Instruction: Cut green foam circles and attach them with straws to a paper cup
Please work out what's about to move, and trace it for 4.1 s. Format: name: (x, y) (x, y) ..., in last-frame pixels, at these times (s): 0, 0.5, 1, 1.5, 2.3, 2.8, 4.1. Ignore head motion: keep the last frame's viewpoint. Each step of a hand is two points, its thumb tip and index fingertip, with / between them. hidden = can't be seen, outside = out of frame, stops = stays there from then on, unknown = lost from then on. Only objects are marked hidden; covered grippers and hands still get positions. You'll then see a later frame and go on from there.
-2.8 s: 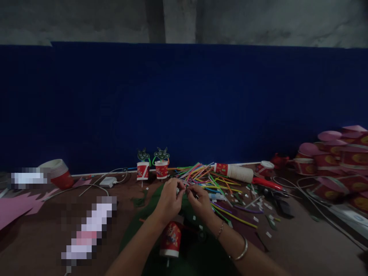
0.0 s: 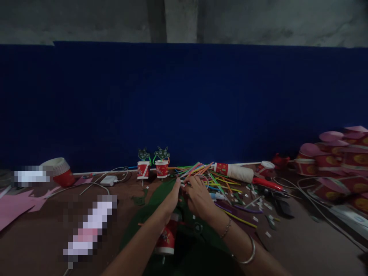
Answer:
left hand: (179, 180)/(185, 186) (178, 176)/(188, 182) (184, 185)/(183, 181) (184, 187)/(185, 190) (184, 188)/(185, 190) (184, 187)/(185, 190) (166, 187)/(167, 188)
right hand: (188, 194)/(182, 192) (188, 193)/(183, 187) (187, 186)/(189, 191) (188, 185)/(189, 189) (187, 187)/(187, 191) (187, 186)/(188, 191) (188, 185)/(193, 191)

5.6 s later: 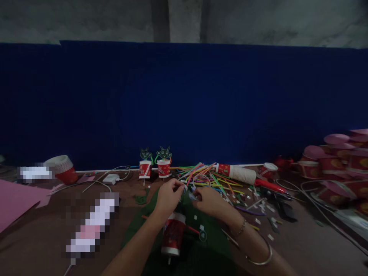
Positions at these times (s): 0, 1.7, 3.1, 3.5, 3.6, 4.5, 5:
red paper cup figure with green foam head and straw arms: (174, 235) (174, 236) (178, 240) (178, 240) (178, 239) (183, 221) (184, 195)
left hand: (182, 186)/(184, 187) (175, 202)/(179, 185) (184, 206)/(187, 185) (184, 206)/(187, 185) (184, 206)/(187, 185) (182, 193)/(180, 178) (170, 171)/(165, 166)
right hand: (195, 202)/(195, 200) (190, 190)/(192, 188) (190, 195)/(190, 192) (189, 195)/(190, 191) (189, 196)/(190, 191) (196, 176)/(192, 177) (189, 195)/(192, 192)

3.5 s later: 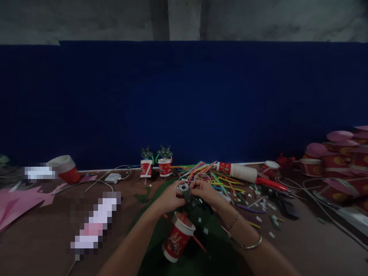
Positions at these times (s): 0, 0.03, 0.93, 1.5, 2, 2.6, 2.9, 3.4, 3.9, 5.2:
red paper cup figure with green foam head and straw arms: (178, 238) (178, 237) (184, 219) (184, 194) (191, 209) (167, 240) (173, 243) stops
left hand: (185, 204)/(188, 183) (185, 204)/(188, 183) (183, 191)/(181, 177) (170, 169)/(165, 165) unknown
right hand: (190, 194)/(191, 190) (190, 194)/(190, 190) (197, 174)/(192, 176) (190, 194)/(193, 191) (188, 197)/(187, 189) (189, 218)/(187, 209) (193, 201)/(194, 203) (204, 189)/(205, 196) (221, 191)/(218, 186) (206, 188)/(201, 185)

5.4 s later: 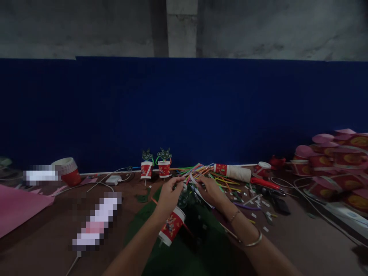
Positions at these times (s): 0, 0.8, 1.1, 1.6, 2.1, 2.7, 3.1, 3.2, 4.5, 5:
left hand: (183, 183)/(185, 179) (187, 188)/(189, 178) (188, 188)/(190, 184) (190, 188)/(192, 189) (178, 179)/(179, 184) (179, 182)/(185, 185) (178, 177)/(181, 178) (177, 176)/(179, 177) (183, 178)/(187, 179) (188, 184)/(187, 189)
right hand: (198, 185)/(196, 186) (193, 185)/(190, 190) (191, 186)/(191, 194) (192, 187)/(199, 197) (203, 187)/(202, 189) (190, 184)/(193, 187) (191, 188)/(190, 189) (191, 189)/(189, 190) (187, 191)/(189, 194) (189, 185)/(193, 190)

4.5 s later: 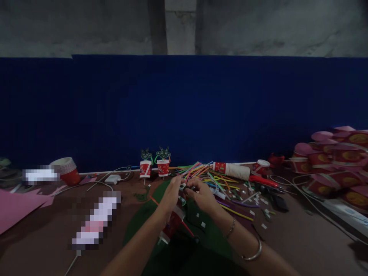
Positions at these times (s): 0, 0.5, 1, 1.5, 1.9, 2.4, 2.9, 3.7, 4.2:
left hand: (182, 177)/(186, 178) (187, 183)/(185, 188) (186, 181)/(183, 189) (186, 184)/(185, 189) (185, 184)/(184, 186) (186, 184)/(186, 186) stops
right hand: (185, 190)/(187, 192) (188, 184)/(191, 189) (187, 185)/(192, 191) (188, 183)/(192, 188) (191, 182)/(190, 184) (190, 183)/(190, 184) (191, 181)/(191, 182) (190, 183)/(187, 185) (191, 183)/(187, 186)

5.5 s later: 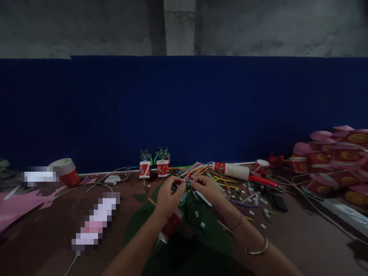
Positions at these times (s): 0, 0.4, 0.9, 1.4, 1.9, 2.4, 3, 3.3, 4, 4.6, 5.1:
red paper cup figure with green foam head and straw arms: (171, 226) (171, 226) (171, 226) (171, 226) (171, 226) (171, 226) (171, 226) (171, 226) (171, 226) (171, 226) (160, 224)
left hand: (184, 184)/(185, 185) (189, 186)/(186, 188) (190, 195)/(194, 187) (175, 177)/(176, 177) (172, 175)/(172, 176) (173, 176)/(173, 177) (180, 179)/(180, 180) (179, 179)/(179, 180) (180, 183)/(175, 172) (159, 193)/(154, 197) (159, 200)/(154, 210)
right hand: (191, 183)/(194, 188) (190, 184)/(192, 189) (193, 187)/(194, 193) (207, 189)/(204, 190) (214, 188)/(212, 189) (219, 191)/(218, 189) (196, 183)/(192, 178) (197, 183)/(193, 179) (195, 179)/(194, 183) (183, 183)/(184, 185) (173, 200)/(175, 202)

